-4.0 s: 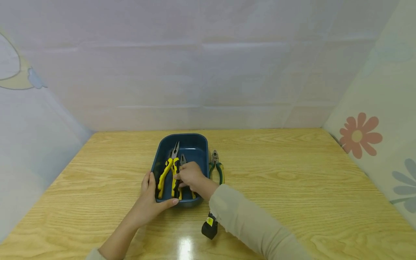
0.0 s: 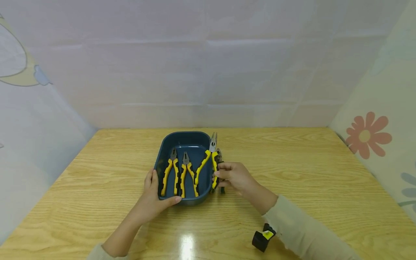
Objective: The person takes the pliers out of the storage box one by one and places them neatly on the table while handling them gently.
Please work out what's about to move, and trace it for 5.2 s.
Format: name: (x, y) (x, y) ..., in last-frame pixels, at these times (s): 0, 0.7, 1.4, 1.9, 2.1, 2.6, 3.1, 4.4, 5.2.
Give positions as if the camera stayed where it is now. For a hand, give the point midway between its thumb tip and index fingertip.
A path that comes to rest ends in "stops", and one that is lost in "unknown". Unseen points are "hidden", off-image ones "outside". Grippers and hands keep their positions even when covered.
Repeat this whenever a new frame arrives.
yellow and black needle-nose pliers: (211, 158) (217, 160) (221, 162) (225, 162) (227, 164) (230, 166) (234, 170) (238, 172) (237, 172)
right hand: (220, 170) (228, 172) (232, 173) (236, 173) (237, 174) (240, 178) (244, 181) (249, 183) (247, 182)

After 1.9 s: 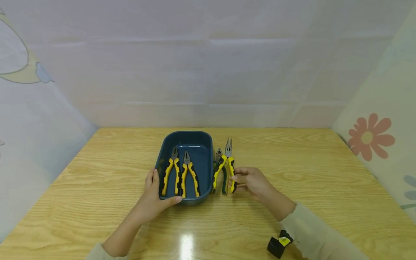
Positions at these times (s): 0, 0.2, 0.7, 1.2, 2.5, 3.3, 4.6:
yellow and black needle-nose pliers: (227, 162) (228, 164) (232, 166) (235, 170) (239, 172) stops
right hand: (237, 174) (238, 175) (242, 178) (245, 181) (250, 183) stops

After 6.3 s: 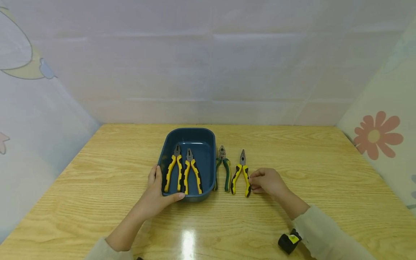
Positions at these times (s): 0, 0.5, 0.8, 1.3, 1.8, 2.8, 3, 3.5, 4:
right hand: (254, 180) (251, 179) (249, 177) (242, 174) (234, 171) (218, 168) (216, 168) (209, 168) (205, 167)

